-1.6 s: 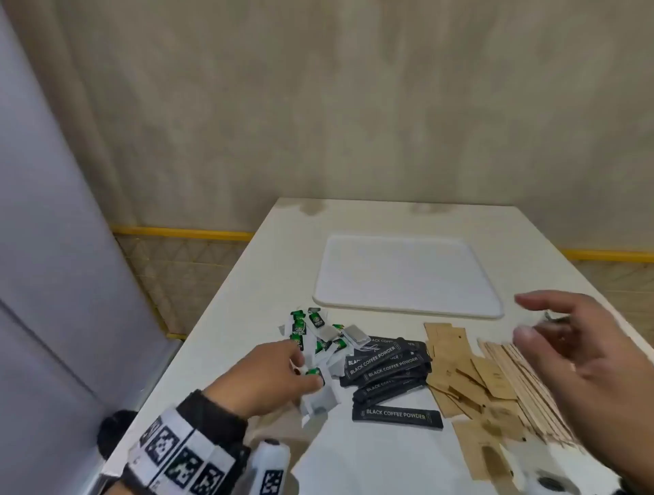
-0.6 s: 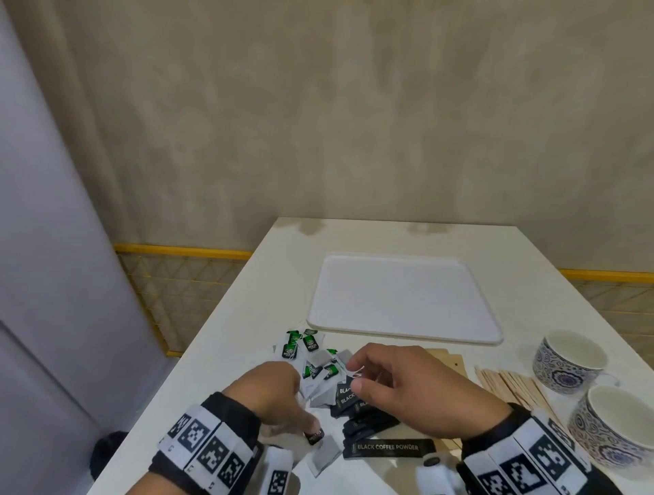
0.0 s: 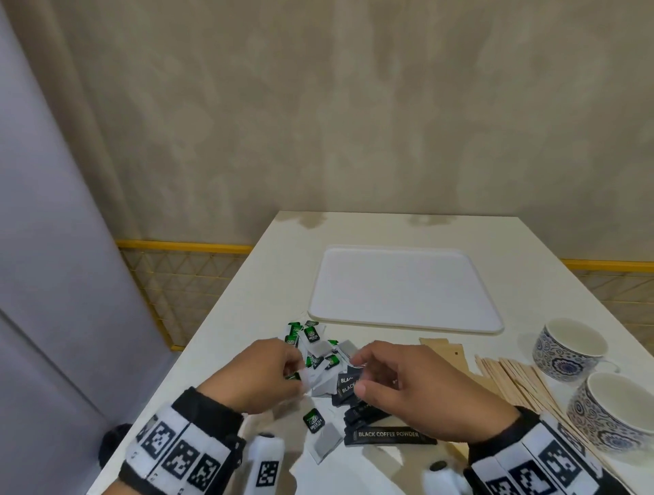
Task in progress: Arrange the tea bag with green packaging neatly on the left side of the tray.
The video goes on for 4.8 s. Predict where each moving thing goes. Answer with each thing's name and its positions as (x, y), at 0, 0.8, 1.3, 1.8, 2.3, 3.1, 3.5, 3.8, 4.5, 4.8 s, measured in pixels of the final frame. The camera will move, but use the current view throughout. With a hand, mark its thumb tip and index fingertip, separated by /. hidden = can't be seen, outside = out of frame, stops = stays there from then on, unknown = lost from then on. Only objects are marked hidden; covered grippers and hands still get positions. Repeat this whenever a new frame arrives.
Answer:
bunch of green-tagged tea bags: hidden hidden hidden hidden (282, 323) (283, 315) (317, 313) (316, 307) (258, 306) (258, 316)
left hand: (304, 382)/(297, 386) (306, 419)/(304, 412) (306, 381)/(315, 375) (308, 369)/(289, 339) (293, 325)/(274, 324) (295, 317)/(300, 317) (326, 331)/(323, 306) (325, 311)/(329, 294) (268, 310)/(279, 296) (268, 321)/(279, 305)
right hand: (352, 382)/(344, 360) (363, 375)/(374, 389) (321, 384)/(333, 381) (343, 365)/(355, 363) (335, 340)/(341, 336) (325, 327)/(324, 314) (319, 309)/(318, 311) (318, 300)/(322, 305) (411, 316)/(408, 316) (413, 318)/(411, 323)

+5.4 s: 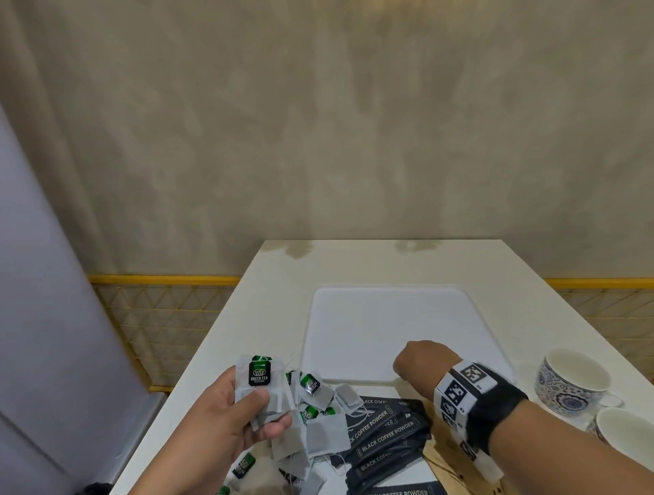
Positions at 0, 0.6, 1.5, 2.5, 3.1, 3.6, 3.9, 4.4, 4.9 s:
bunch of green-tagged tea bags: (262, 386) (288, 373) (287, 366) (276, 326) (260, 360) hidden hidden hidden hidden
green-tagged tea bag: hidden hidden (312, 366) (320, 313) (349, 295) hidden hidden hidden (324, 289)
left hand: (271, 395)/(283, 375) (315, 414)/(305, 369) (311, 391)/(306, 353) (295, 334)/(299, 318) (269, 368)/(276, 359) unknown
right hand: (425, 367)/(423, 377) (297, 387)/(317, 378) (314, 374)/(327, 347) (323, 310)/(329, 313) (356, 294)/(358, 295) unknown

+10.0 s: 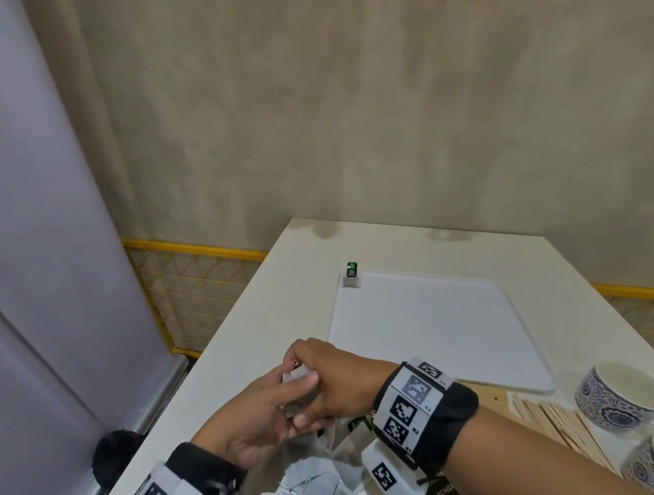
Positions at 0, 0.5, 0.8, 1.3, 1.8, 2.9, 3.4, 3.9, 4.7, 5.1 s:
bunch of green-tagged tea bags: (296, 384) (289, 370) (298, 363) (293, 343) (281, 340) (288, 347) (291, 348) (300, 337) (296, 316) (291, 315)
green-tagged tea bag: hidden hidden hidden hidden hidden (299, 348) (306, 359) (333, 331) (365, 280) (346, 278)
left hand: (323, 381)/(330, 367) (299, 379)/(296, 358) (305, 372)/(315, 343) (317, 350)/(304, 316) (288, 382)/(296, 315) (310, 362)/(305, 321) (330, 377)/(305, 326) (326, 348)/(313, 312) (300, 316)/(302, 303) (301, 311)/(287, 296)
right hand: (295, 420)/(283, 370) (309, 366)/(310, 348) (313, 350)/(315, 335) (303, 355)/(318, 329) (312, 377)/(310, 324) (308, 344)/(308, 354) (310, 361)/(322, 350) (335, 341)/(347, 338) (370, 279)/(375, 289) (350, 281)/(358, 278)

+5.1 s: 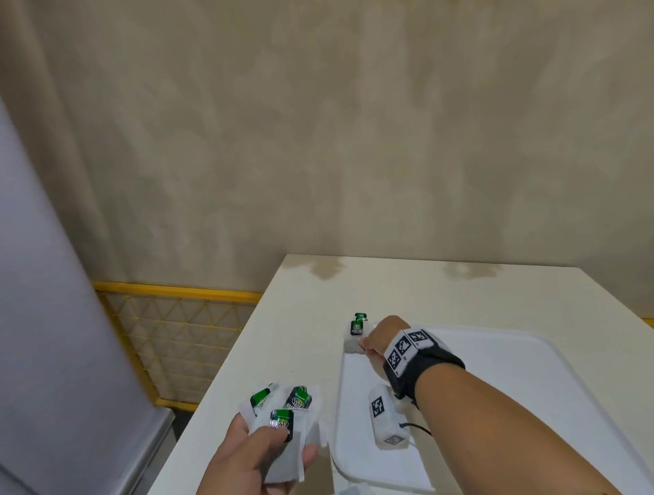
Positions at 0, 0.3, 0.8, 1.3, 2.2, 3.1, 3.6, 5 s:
bunch of green-tagged tea bags: (283, 424) (283, 426) (292, 421) (299, 353) (283, 362) (262, 382) (281, 380) (264, 389)
green-tagged tea bag: (283, 442) (284, 442) (295, 440) (321, 370) (326, 392) (358, 348) (362, 343) (362, 343)
green-tagged tea bag: hidden hidden hidden hidden (303, 360) (280, 382) (297, 382) (361, 358)
left hand: (297, 417)/(277, 391) (291, 431)/(286, 393) (294, 420)/(298, 389) (315, 355)/(297, 323) (298, 363)/(285, 332) (290, 392)/(258, 357) (296, 389)/(279, 352) (281, 393)/(257, 364)
right hand: (360, 341)/(369, 338) (361, 340)/(374, 347) (362, 345)/(374, 340) (317, 376)/(339, 352) (329, 402)/(343, 384) (369, 351)/(382, 353) (358, 338)/(375, 347) (368, 349)/(373, 357)

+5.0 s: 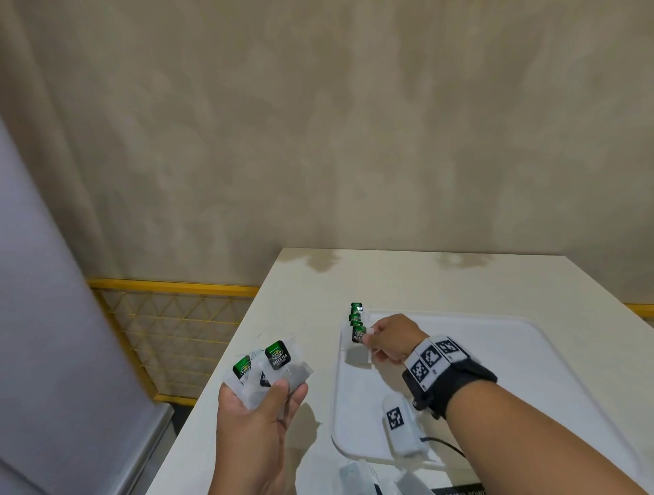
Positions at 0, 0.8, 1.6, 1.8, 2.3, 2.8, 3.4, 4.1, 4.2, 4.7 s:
bunch of green-tagged tea bags: (266, 374) (266, 378) (273, 377) (272, 375) (267, 382) (267, 389) (284, 389) (284, 364) stops
green-tagged tea bag: (358, 344) (356, 342) (355, 343) (355, 340) (356, 331) (356, 331) (356, 331) hidden hidden hidden
green-tagged tea bag: (283, 365) (283, 370) (291, 373) (294, 367) (328, 359) (353, 344) (352, 353) hidden hidden hidden
green-tagged tea bag: hidden hidden hidden hidden (275, 389) (279, 396) (291, 394) (319, 373) (324, 374) (330, 372)
left hand: (282, 377)/(258, 350) (282, 382)/(259, 355) (286, 387)/(266, 352) (289, 380)/(269, 350) (287, 378)/(274, 353) (273, 383)/(265, 364) (278, 381)/(291, 374) (304, 363)/(292, 349) (308, 363)/(296, 347) (308, 368)/(303, 342)
right hand: (364, 336)/(369, 343) (363, 336)/(371, 343) (361, 334)/(373, 324) (327, 333)/(342, 340) (329, 366)/(350, 363) (364, 344)/(373, 352) (366, 353)/(374, 349) (313, 379)/(336, 354) (318, 376)/(335, 360) (333, 373)/(336, 345)

